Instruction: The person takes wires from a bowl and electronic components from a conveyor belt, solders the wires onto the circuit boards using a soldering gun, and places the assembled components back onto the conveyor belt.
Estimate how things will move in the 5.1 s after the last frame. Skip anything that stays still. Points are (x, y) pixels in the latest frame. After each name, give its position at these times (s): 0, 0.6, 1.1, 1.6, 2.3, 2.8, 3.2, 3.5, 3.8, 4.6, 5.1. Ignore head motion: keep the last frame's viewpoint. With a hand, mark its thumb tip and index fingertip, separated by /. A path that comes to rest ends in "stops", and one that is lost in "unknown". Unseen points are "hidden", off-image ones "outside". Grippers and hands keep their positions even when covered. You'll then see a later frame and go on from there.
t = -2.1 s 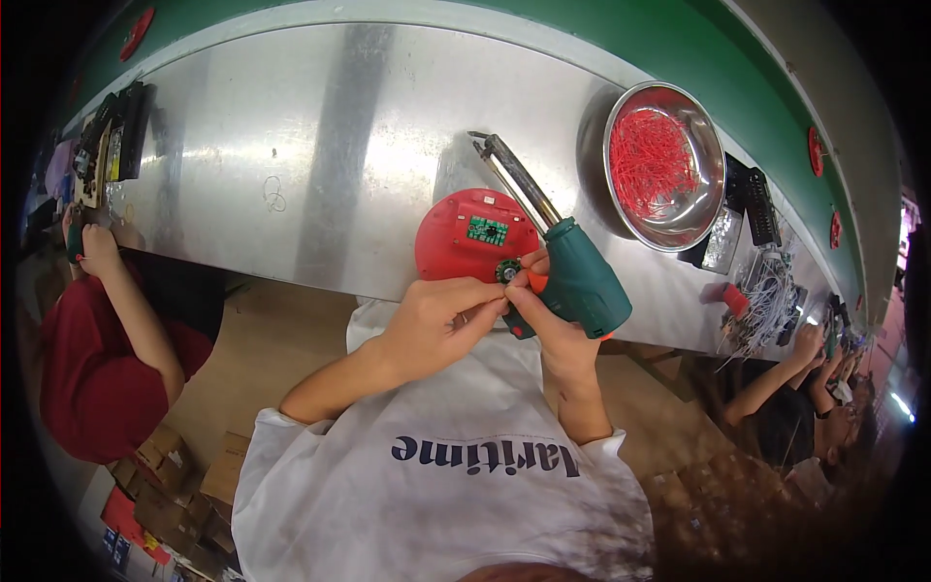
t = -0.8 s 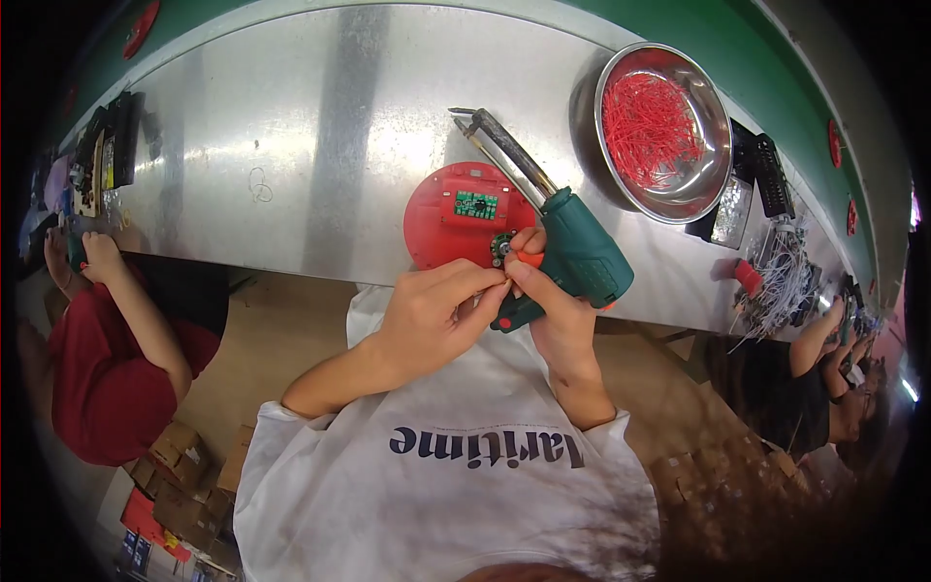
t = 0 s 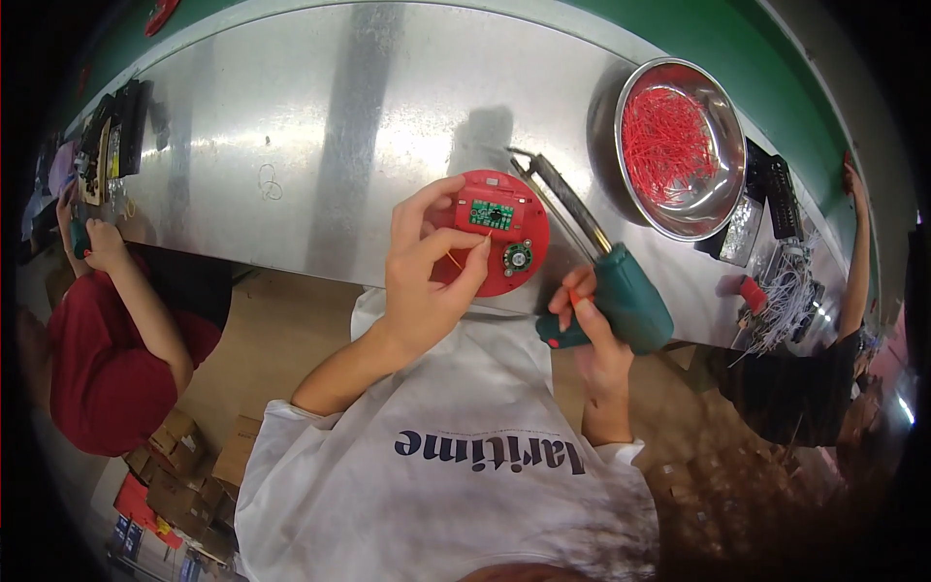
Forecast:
green soldering gun: (623, 288) (618, 326) (615, 329) (651, 333) (658, 337) (658, 334) (654, 332) (667, 339) stops
red disc with circuit board: (487, 233) (488, 229) (487, 227) (491, 227) (517, 220) (487, 55) outside stops
red disc with circuit board: (161, 15) (161, 15) (161, 15) (161, 15) (161, 15) (161, 15) outside (479, 140) (485, 204) stops
left hand: (482, 249)/(481, 240) (482, 243)/(479, 242) (482, 241)/(481, 240) (482, 243)/(474, 245) (477, 245)/(476, 237) (451, 96)/(433, 37) outside (409, 153)/(466, 126) (521, 179)/(563, 173) (626, 100)/(624, 96) (636, 102)/(664, 99)
right hand: (575, 306)/(578, 286) (577, 345)/(581, 331) (572, 343)/(582, 326) (623, 353)/(616, 330) (635, 353)/(637, 313) (634, 348)/(628, 328) (632, 342)/(625, 324) (648, 345)/(639, 326) stops

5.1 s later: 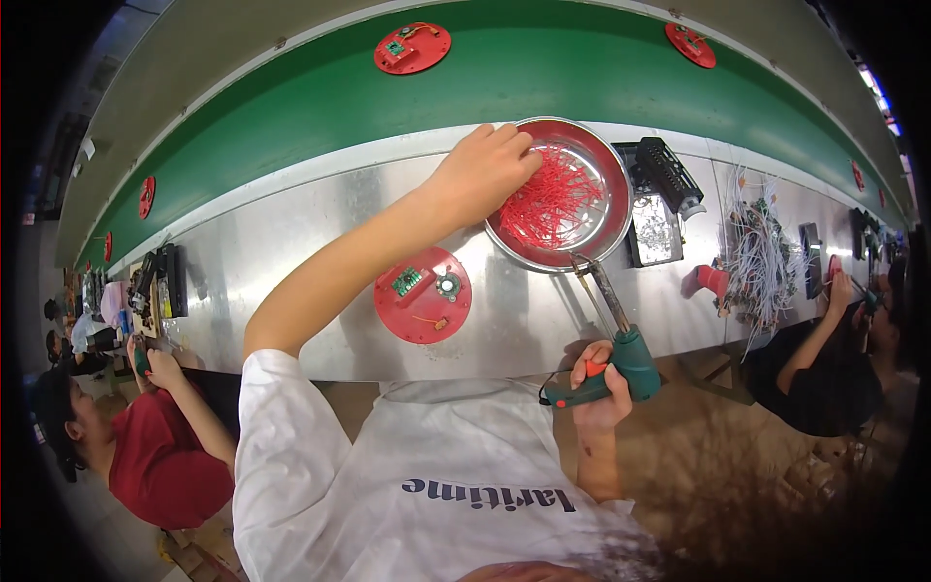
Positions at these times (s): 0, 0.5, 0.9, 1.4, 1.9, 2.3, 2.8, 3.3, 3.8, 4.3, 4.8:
green soldering gun: (631, 359) (631, 359) (607, 345) (540, 315) (559, 308) (495, 314) (492, 310) (493, 309) (505, 311) (564, 356) (569, 356)
red disc with circuit board: (422, 294) (422, 294) (422, 294) (422, 294) (422, 294) (422, 294) (422, 294) (422, 294) (422, 294) (420, 318) (421, 318)
short red wire: hidden hidden (500, 367) (475, 363) (491, 357) (447, 352) (448, 355) (449, 354) (439, 345) (422, 328) (424, 326)
left hand: (513, 176)/(532, 159) (495, 177)/(497, 178) (471, 379)/(471, 372) (460, 379)/(465, 381) (460, 330)/(463, 314) (439, 364)/(443, 355) (444, 366)/(446, 353) (443, 367)/(443, 355) (431, 359)/(429, 347) (427, 330)/(420, 331) (426, 329)/(421, 330)
right hand: (611, 368)/(596, 356) (610, 370)/(596, 357) (581, 362)/(571, 351) (488, 355)/(500, 327) (504, 345)/(521, 313) (453, 352)/(461, 319) (451, 347)/(459, 328) (454, 345)/(462, 325) (466, 339)/(471, 323) (531, 379)/(532, 364) (536, 383)/(539, 372)

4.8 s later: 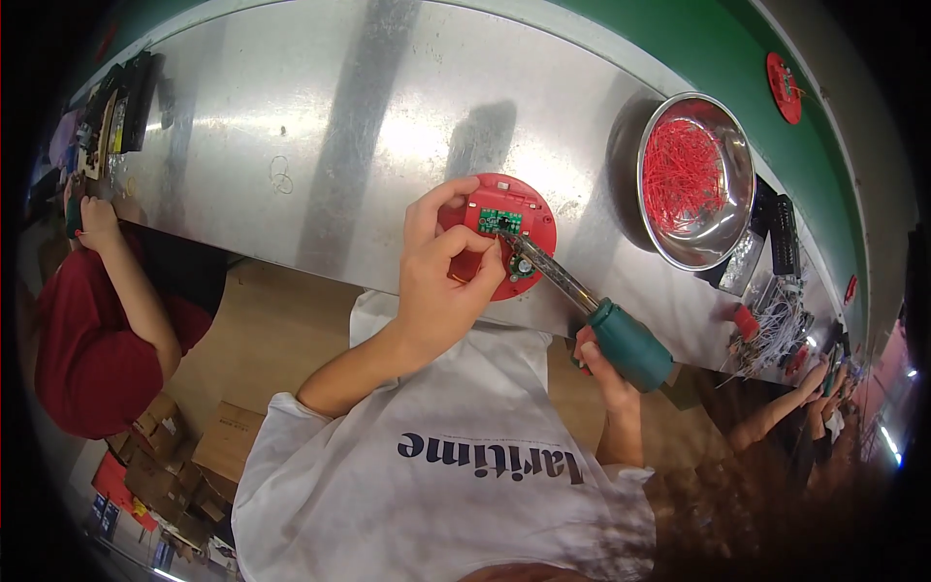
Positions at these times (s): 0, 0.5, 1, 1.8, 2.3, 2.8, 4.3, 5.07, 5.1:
green soldering gun: (621, 336) (610, 353) (641, 359) (621, 343) (617, 346) (616, 346) (726, 429) (719, 404) (718, 417)
short red wire: (492, 246) (490, 245) (491, 244) (492, 243) (492, 243) (492, 243) (469, 238) (483, 239) (483, 239)
right hand: (578, 349)/(583, 337) (577, 343)/(590, 344) (593, 360)/(599, 346) (579, 356)/(582, 343) (574, 357)/(581, 343) (572, 358)/(583, 343) (708, 415)/(710, 400) (713, 399)/(712, 378) (709, 401)/(709, 381)

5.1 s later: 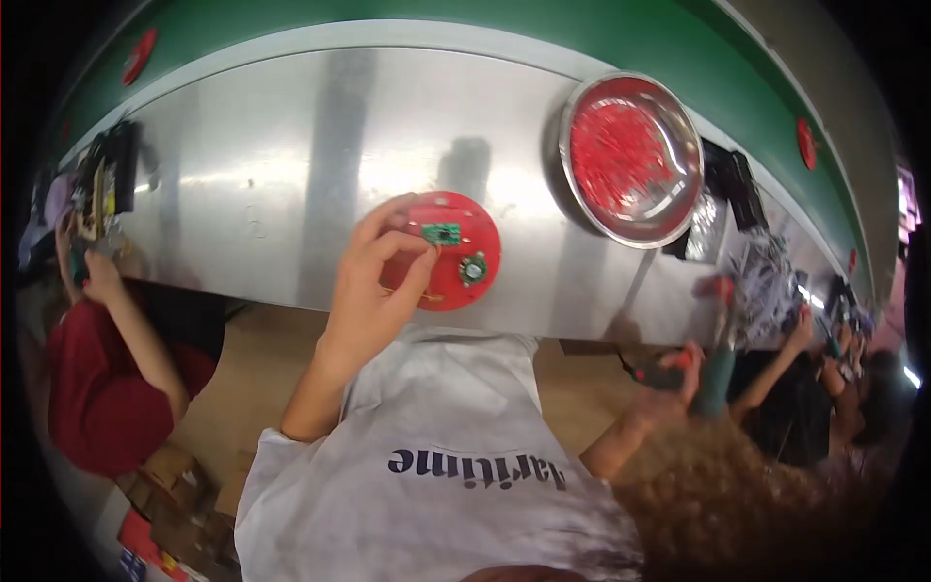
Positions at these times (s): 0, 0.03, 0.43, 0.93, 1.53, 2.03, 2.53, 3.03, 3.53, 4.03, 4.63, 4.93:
green soldering gun: (713, 375) (714, 389) (696, 356) (671, 349) (650, 343) (648, 341) (624, 325) (608, 300) (576, 277) (555, 272) stops
red disc with circuit board: (441, 250) (442, 253) (418, 230) outside stops
red disc with circuit board: outside outside outside outside (475, 204) (465, 214) stops
short red wire: hidden hidden hidden hidden hidden hidden (523, 309) (521, 325) (493, 304) (477, 307) (479, 300) (480, 297)
left hand: (419, 257)/(418, 249) (419, 255)/(419, 243) (381, 227)/(391, 166) outside (467, 200)/(493, 161) (606, 173)/(614, 166) (514, 322)/(516, 306) (495, 316)/(497, 299) (472, 300)/(476, 287) (475, 328)/(479, 308) (473, 315)/(473, 298) (470, 310)/(472, 296)
right hand: (705, 372)/(701, 351) (702, 375)/(698, 354) (678, 353)/(672, 336) (653, 355)/(645, 335) (633, 353)/(620, 328) (630, 351)/(619, 329) (581, 336)/(583, 314) (534, 320)/(559, 287) (506, 303)/(529, 261) (485, 299)/(503, 264) (485, 300)/(509, 266) (493, 299)/(510, 268)

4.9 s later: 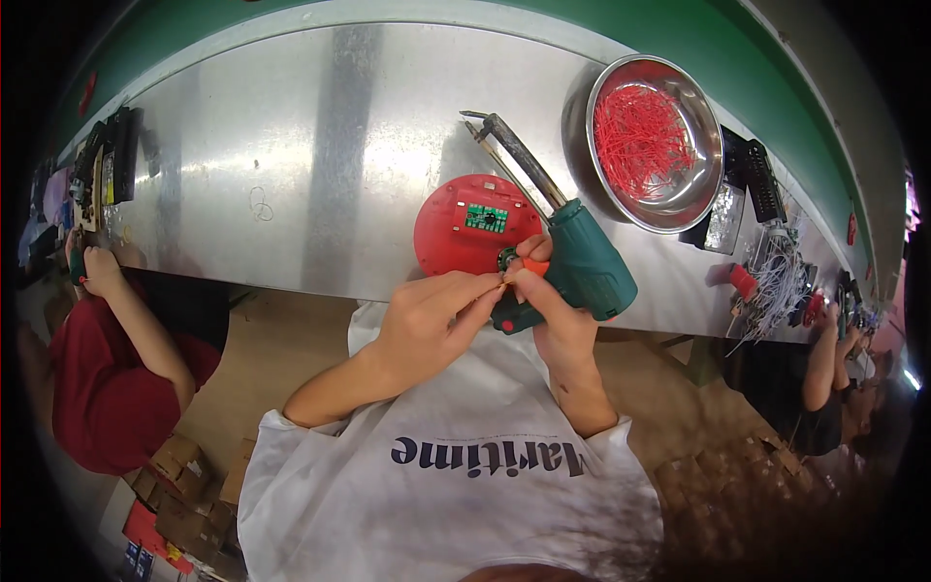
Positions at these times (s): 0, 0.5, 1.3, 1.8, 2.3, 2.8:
green soldering gun: (583, 253) (581, 246) (617, 328) (616, 324) (613, 332) (643, 333)
short red wire: (503, 281) (501, 276) (476, 243) (478, 243) (478, 242) hidden
left hand: (492, 294)/(495, 280) (491, 291)/(496, 277) (478, 247)/(475, 243) stops
right hand: (516, 284)/(534, 252) (513, 276)/(530, 244) (572, 338)/(579, 324) (576, 338)/(581, 325) (577, 328)/(585, 322) (600, 346)/(606, 327)

